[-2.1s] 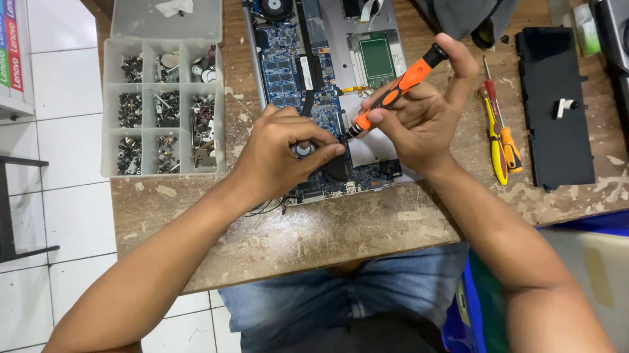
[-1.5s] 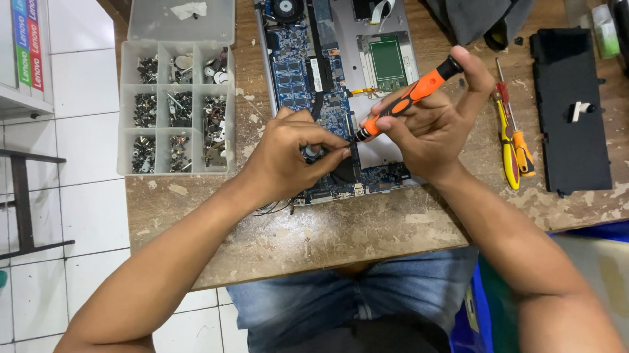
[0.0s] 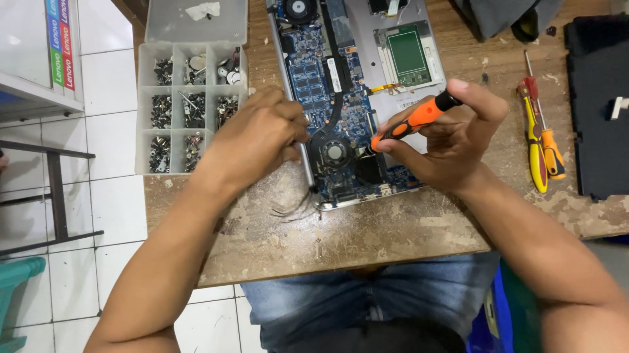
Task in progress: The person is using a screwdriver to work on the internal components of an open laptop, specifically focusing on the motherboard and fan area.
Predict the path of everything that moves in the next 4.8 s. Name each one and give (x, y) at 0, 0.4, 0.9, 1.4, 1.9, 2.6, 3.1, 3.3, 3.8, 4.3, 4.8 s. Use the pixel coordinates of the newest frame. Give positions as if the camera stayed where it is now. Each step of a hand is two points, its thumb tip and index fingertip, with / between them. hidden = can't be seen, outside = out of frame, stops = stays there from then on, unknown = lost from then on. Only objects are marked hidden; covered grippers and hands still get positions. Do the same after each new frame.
orange and black precision screwdriver: (415, 120) (419, 116) (446, 112) (474, 106) (466, 122) (416, 116) (338, 135) (338, 145) (337, 137) (335, 127) (333, 137)
open silver laptop with exposed motherboard: (356, 90) (388, 104) (404, 105) (410, 106) (404, 110) (400, 103) stops
left hand: (305, 163)/(303, 140) (368, 192)/(349, 175) (434, 198)/(397, 200) (432, 183)/(430, 204) (459, 171)/(472, 165) (339, 127)/(318, 145) (296, 180)/(293, 165) (293, 196)/(279, 186) (292, 204)/(284, 183) (300, 185)/(297, 168) (296, 174)/(293, 168)
right hand: (381, 142)/(452, 95) (381, 139)/(456, 88) (417, 122)/(481, 75) (437, 118)/(517, 72) (430, 129)/(510, 98) (390, 126)/(446, 80) (317, 141)/(352, 99) (319, 157)/(350, 120) (320, 150)/(349, 102) (315, 145)/(347, 104) (316, 159)/(342, 118)

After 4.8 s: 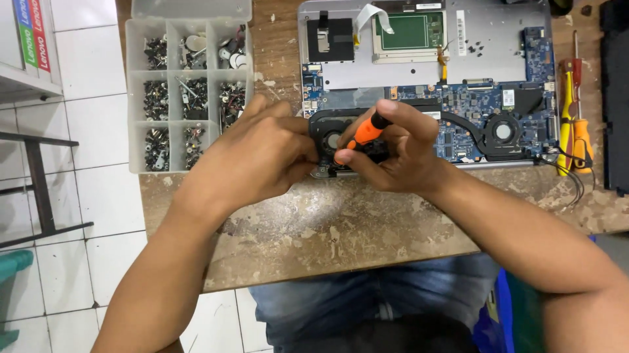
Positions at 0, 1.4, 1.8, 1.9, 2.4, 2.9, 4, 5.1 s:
orange and black precision screwdriver: (365, 133) (370, 140) (356, 145) (353, 145) (345, 156) (343, 156) (335, 158) (340, 162)
left hand: (314, 172)/(311, 165) (322, 183)/(326, 167) (314, 176)/(317, 167) (315, 176)/(319, 166) (317, 177)/(318, 170) (294, 137)/(332, 122) (349, 165)/(359, 117) (347, 171)/(357, 101)
right hand: (340, 156)/(382, 113) (347, 161)/(395, 121) (338, 164)/(371, 129) (337, 164)/(367, 129) (331, 174)/(352, 144) (342, 173)/(350, 144) (334, 158)/(335, 148) (335, 177)/(337, 154)

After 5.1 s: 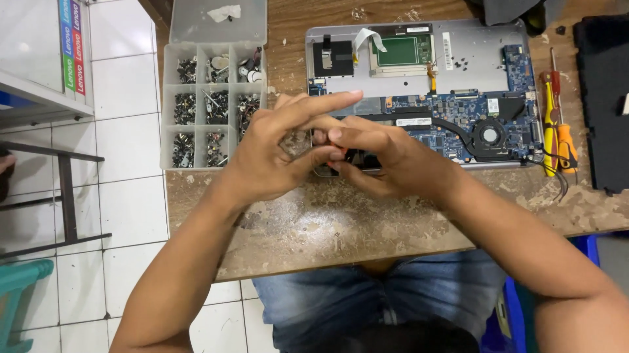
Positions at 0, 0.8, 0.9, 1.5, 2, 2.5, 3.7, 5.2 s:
orange and black precision screwdriver: (339, 151) (344, 155) (344, 156) (347, 159) (388, 138) (523, 90) (540, 78) (524, 90)
left hand: (345, 158)/(351, 98) (317, 173)/(325, 141) (314, 173)/(323, 146) (334, 147)/(371, 124) (363, 146)/(381, 104) (378, 175)/(379, 127) (481, 114)/(468, 70) (453, 106)/(460, 81)
right hand: (337, 170)/(335, 142) (333, 168)/(318, 155) (331, 171)/(312, 160) (340, 170)/(341, 149) (374, 156)/(385, 119) (487, 106)/(572, 63) (517, 84)/(581, 50) (507, 94)/(577, 57)

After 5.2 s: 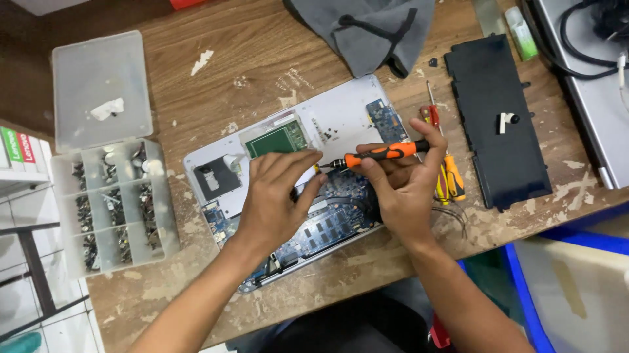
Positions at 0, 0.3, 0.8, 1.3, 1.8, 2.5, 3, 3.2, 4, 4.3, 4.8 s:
orange and black precision screwdriver: (381, 155) (323, 189) (242, 225) (210, 202) (183, 216) (191, 213) (185, 222) (184, 225) (186, 221) (190, 214) (195, 209)
left hand: (325, 177)/(324, 155) (268, 211)/(267, 207) (204, 251)/(193, 249) (191, 250)/(183, 231) (179, 237)/(176, 237) (174, 230)/(181, 239) (204, 250)/(189, 231) (206, 255)/(191, 233) (207, 259)/(187, 225) (212, 259)/(197, 222) (214, 259)/(196, 225)
right hand: (368, 161)/(417, 122) (312, 198)/(351, 151) (229, 234)/(254, 192) (205, 208)/(208, 174) (190, 220)/(168, 207) (196, 218)/(180, 205) (191, 228)/(175, 214) (190, 231)/(171, 222) (193, 229)/(172, 217) (195, 219)/(182, 204) (195, 214)/(188, 197)

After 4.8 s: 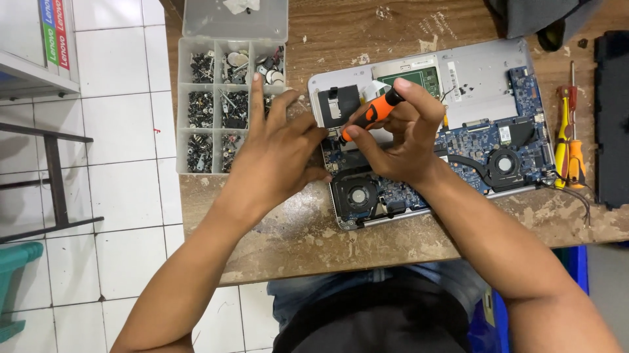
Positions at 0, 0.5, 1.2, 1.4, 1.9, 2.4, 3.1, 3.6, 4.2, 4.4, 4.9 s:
orange and black precision screwdriver: (371, 114) (381, 116) (370, 125) (361, 128) (352, 126) (347, 126) (336, 141) (335, 140) (327, 147) (323, 141) (326, 146)
left hand: (331, 184)/(317, 146) (329, 183)/(331, 148) (329, 186)/(319, 151) (323, 189)/(324, 141) (328, 186)/(322, 149) (334, 188)/(318, 151) (321, 177)/(321, 149) (327, 148)/(338, 121) (338, 149)/(341, 110) (350, 145)/(325, 93) (355, 150)/(326, 73)
right hand: (350, 124)/(396, 91) (360, 124)/(411, 96) (350, 135)/(394, 106) (342, 144)/(378, 112) (337, 145)/(363, 108) (335, 146)/(358, 108) (333, 156)/(345, 130) (332, 152)/(342, 131) (335, 158)/(333, 136) (334, 146)/(326, 132) (328, 147)/(327, 135)

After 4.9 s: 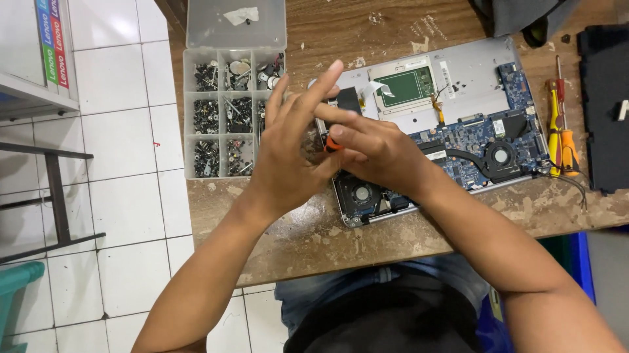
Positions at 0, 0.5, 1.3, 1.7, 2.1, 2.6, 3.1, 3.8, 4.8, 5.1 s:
orange and black precision screwdriver: (333, 143) (337, 137) (342, 128) (332, 140) (338, 142) (341, 136) (339, 136) (335, 142) (463, 120) (467, 114)
left hand: (360, 147)/(332, 73) (363, 151)/(330, 67) (350, 145)/(339, 78) (306, 153)/(318, 144) (302, 157)/(315, 156) (308, 142)/(321, 140) (309, 142)/(320, 143) (323, 140)/(317, 150) (307, 132)/(315, 147) (322, 152)/(320, 147)
right hand: (333, 146)/(335, 132) (332, 151)/(341, 123) (332, 144)/(344, 115) (333, 157)/(331, 127) (331, 156)/(338, 127) (340, 154)/(344, 115) (337, 153)/(340, 121) (330, 157)/(343, 133) (433, 143)/(500, 92) (442, 140)/(500, 76)

